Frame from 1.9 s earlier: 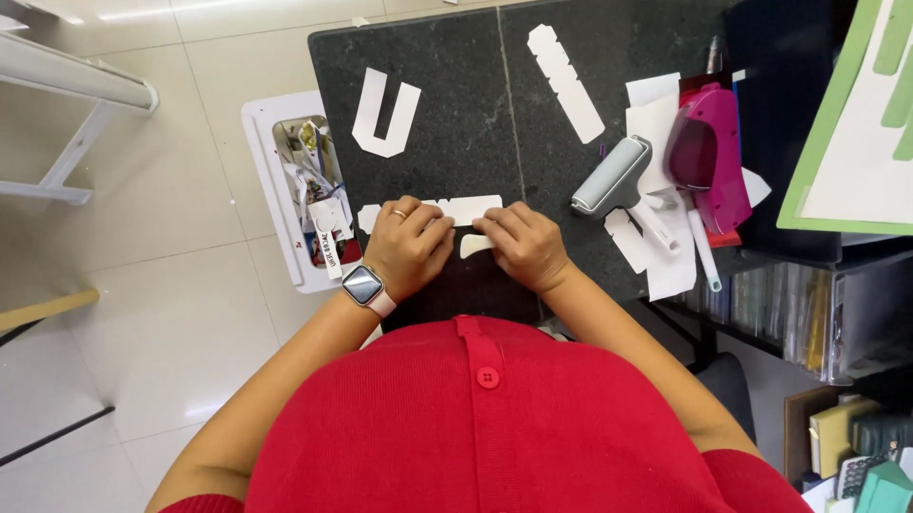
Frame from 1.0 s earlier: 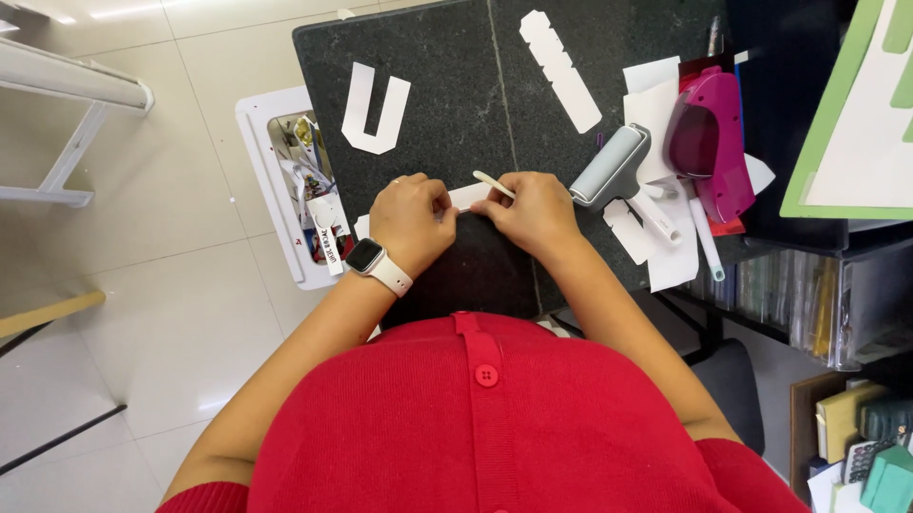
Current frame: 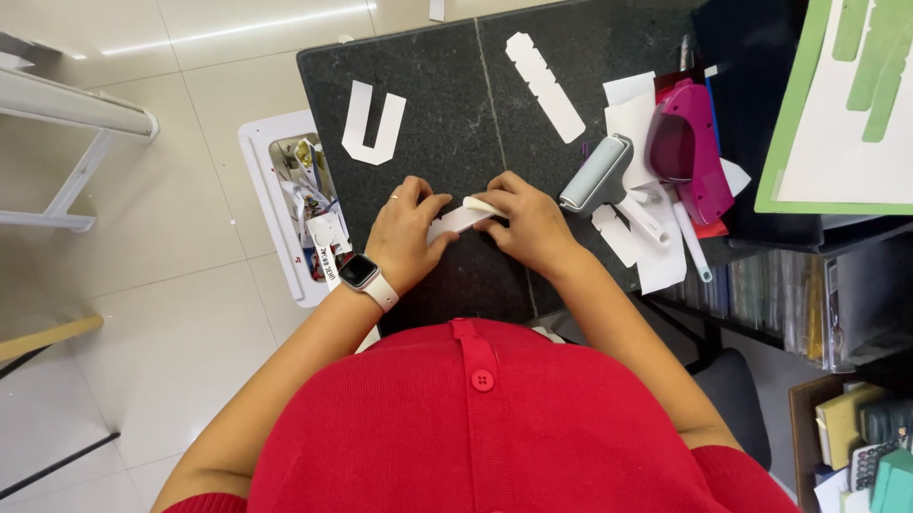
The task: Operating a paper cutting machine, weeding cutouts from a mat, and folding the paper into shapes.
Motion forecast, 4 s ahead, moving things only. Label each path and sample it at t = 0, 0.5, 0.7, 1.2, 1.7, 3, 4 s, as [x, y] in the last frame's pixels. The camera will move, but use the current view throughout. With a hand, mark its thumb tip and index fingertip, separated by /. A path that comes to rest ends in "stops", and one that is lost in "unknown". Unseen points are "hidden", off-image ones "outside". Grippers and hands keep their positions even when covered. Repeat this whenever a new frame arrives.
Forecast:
long notched white paper strip: [447, 221] [452, 201] [461, 197] [471, 198] [469, 188] [454, 190] [439, 198]
cream bone folder tool: [494, 209] [494, 180] [495, 192] [492, 186] [494, 180] [487, 192] [454, 203]
left hand: [451, 232]/[446, 203] [445, 219]/[444, 210] [461, 217]/[458, 203] [467, 210]/[463, 214] [456, 194]/[454, 192] [450, 207]/[442, 210] [426, 226]/[420, 208]
right hand: [475, 225]/[474, 199] [485, 200]/[489, 186] [486, 200]/[493, 199] [489, 201]/[497, 199] [489, 192]/[494, 191] [469, 197]/[476, 200] [449, 210]/[453, 209]

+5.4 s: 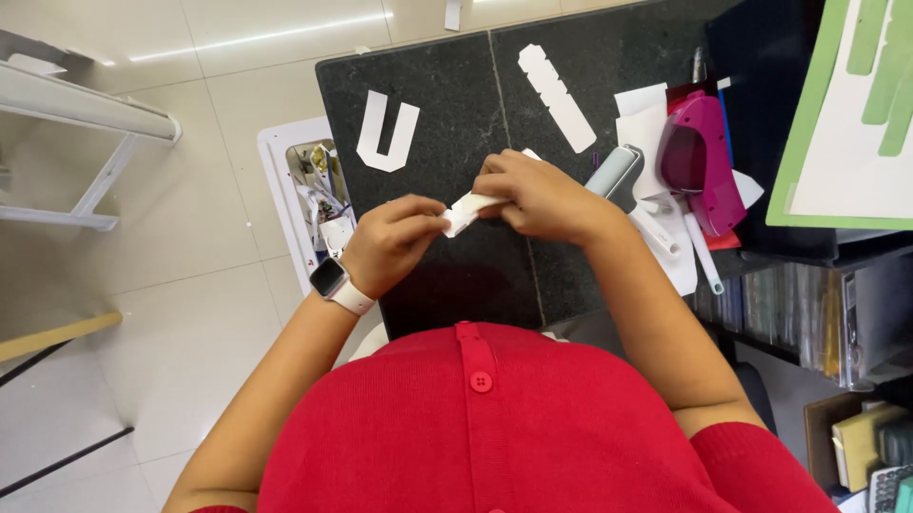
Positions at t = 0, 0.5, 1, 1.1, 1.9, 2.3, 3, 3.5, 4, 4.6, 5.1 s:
long notched white paper strip: [475, 201] [471, 165] [470, 164] [470, 166] [454, 186] [425, 231] [478, 228] [467, 231] [461, 229] [459, 216] [455, 221]
cream bone folder tool: [488, 201] [491, 209] [494, 206] [495, 208] [550, 219] [560, 196] [515, 188] stops
left hand: [439, 224]/[451, 219] [445, 237]/[444, 238] [448, 229]/[447, 233] [456, 217]/[450, 223] [481, 248]/[480, 241] [490, 242]/[487, 247] [486, 238]/[482, 236] [471, 240]/[483, 214] [469, 236]/[478, 214] [452, 226]/[446, 227] [440, 250]/[433, 233]
right hand: [485, 208]/[490, 206] [465, 211]/[464, 210] [466, 213]/[468, 210] [467, 213]/[469, 211] [507, 219]/[505, 221] [533, 205]/[521, 188] [494, 228]/[503, 233] [496, 222]/[496, 220] [482, 225]/[486, 230] [474, 223]/[483, 220] [476, 215]/[486, 206]

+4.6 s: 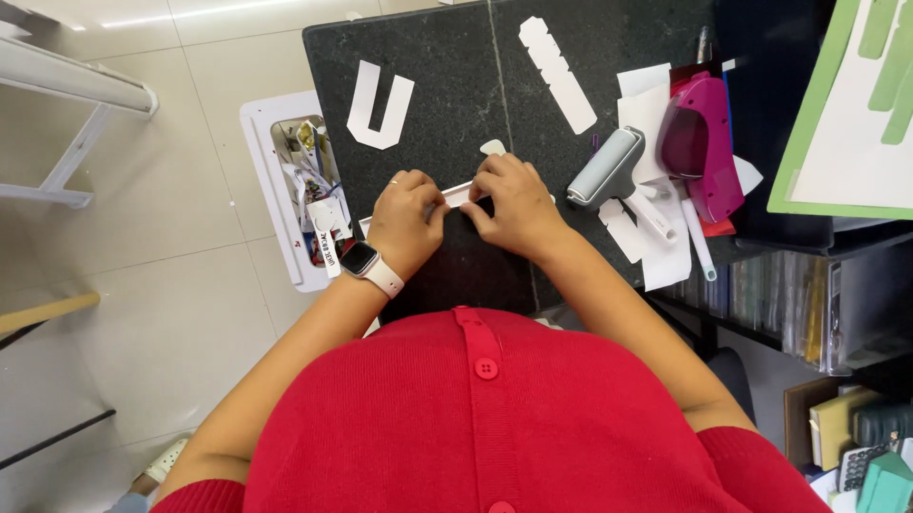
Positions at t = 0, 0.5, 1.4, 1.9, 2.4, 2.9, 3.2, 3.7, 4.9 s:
cream bone folder tool: [496, 150] [496, 150] [496, 150] [496, 150] [496, 150] [496, 150] [496, 150] [496, 150] [586, 204]
left hand: [445, 206]/[438, 208] [432, 231]/[425, 214] [433, 217]/[429, 218] [431, 219]/[428, 218] [437, 221]/[432, 223] [429, 213]/[423, 208] [420, 229]/[405, 225] [417, 217]/[404, 226] [440, 217]/[424, 221]
right hand: [468, 204]/[477, 201] [470, 195]/[481, 187] [455, 204]/[469, 204] [477, 195]/[490, 194] [447, 208]/[458, 212] [445, 207]/[453, 207] [452, 204]/[458, 205] [439, 209]/[458, 206] [518, 195]/[537, 176]

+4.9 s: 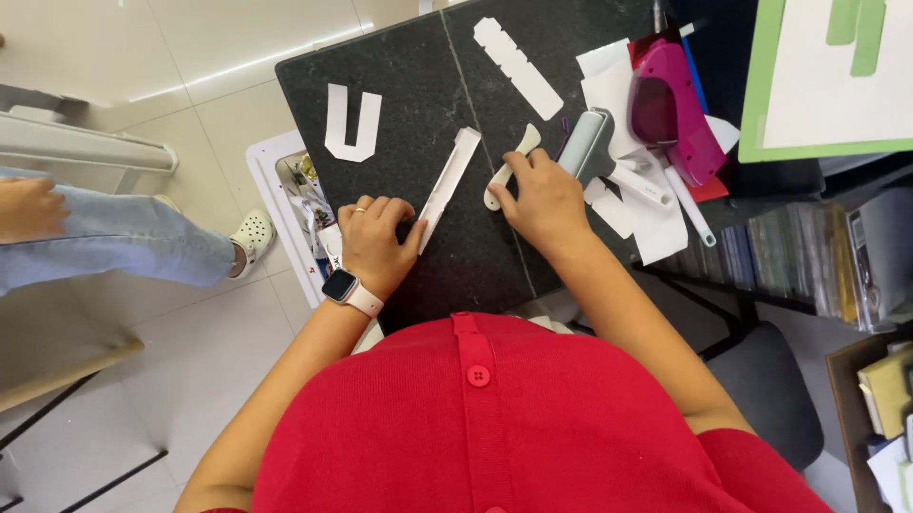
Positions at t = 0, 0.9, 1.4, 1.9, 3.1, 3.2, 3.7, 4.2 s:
long notched white paper strip: [447, 188] [435, 201] [438, 186] [435, 161] [439, 168] [438, 165] [436, 183] [430, 210]
cream bone folder tool: [509, 167] [442, 248] [491, 204] [522, 217] stops
left hand: [423, 218]/[408, 224] [419, 230]/[410, 244] [416, 222]/[408, 232] [402, 198]/[402, 181] [415, 183]/[417, 184] [425, 183]/[423, 178] stops
right hand: [495, 186]/[511, 166] [460, 246]/[441, 226] [505, 210]/[486, 196] [432, 174]/[441, 166] [409, 204]/[430, 180] [409, 202]/[428, 183] [440, 171]/[445, 174] [442, 167]/[447, 138]

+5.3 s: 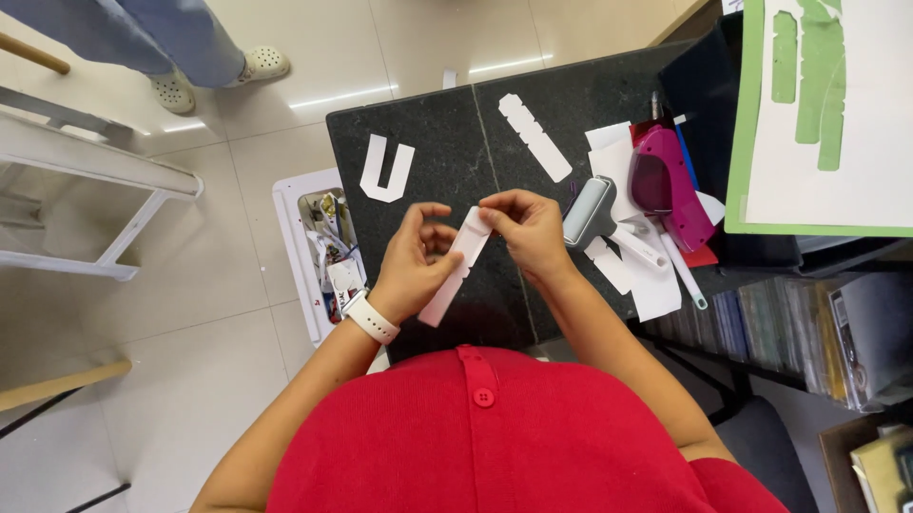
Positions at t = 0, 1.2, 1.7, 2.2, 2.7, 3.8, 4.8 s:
long notched white paper strip: [459, 256] [464, 246] [462, 234] [450, 255] [456, 223] [455, 226] [443, 243]
left hand: [459, 254]/[447, 212] [438, 244]/[449, 210] [446, 243]/[448, 233] [443, 238]/[448, 231] [460, 253]/[440, 206] [455, 239]/[445, 227] [435, 252]/[425, 240]
right hand: [478, 211]/[481, 200] [446, 249]/[450, 232] [453, 250]/[466, 225] [440, 260]/[447, 237] [463, 223]/[466, 214] [464, 229]/[469, 184] [479, 253]/[468, 215]

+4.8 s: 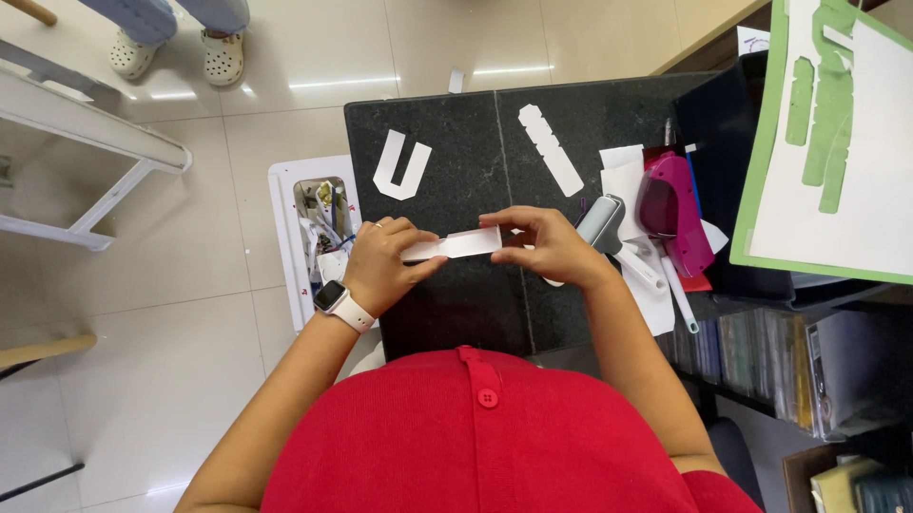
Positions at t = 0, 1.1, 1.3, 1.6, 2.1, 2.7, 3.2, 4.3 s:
long notched white paper strip: [454, 245] [459, 249] [461, 254] [463, 255] [467, 236] [465, 238] [459, 247] [440, 265]
U-shaped white paper cutout: [399, 174] [399, 174] [399, 174] [399, 174] [399, 174] [398, 216] [427, 228] [391, 263]
left hand: [445, 254]/[435, 240] [453, 273]/[442, 257] [459, 284]/[448, 266] [465, 284]/[451, 270] [433, 196]/[391, 164] [410, 220]/[397, 206] [441, 240]/[430, 227] [401, 238]/[399, 229]
right hand: [489, 259]/[482, 220] [484, 212]/[482, 191] [476, 213]/[473, 188] [461, 215]/[458, 192] [471, 217]/[475, 179] [469, 219]/[470, 183] [459, 221]/[456, 187] [417, 252]/[393, 225]

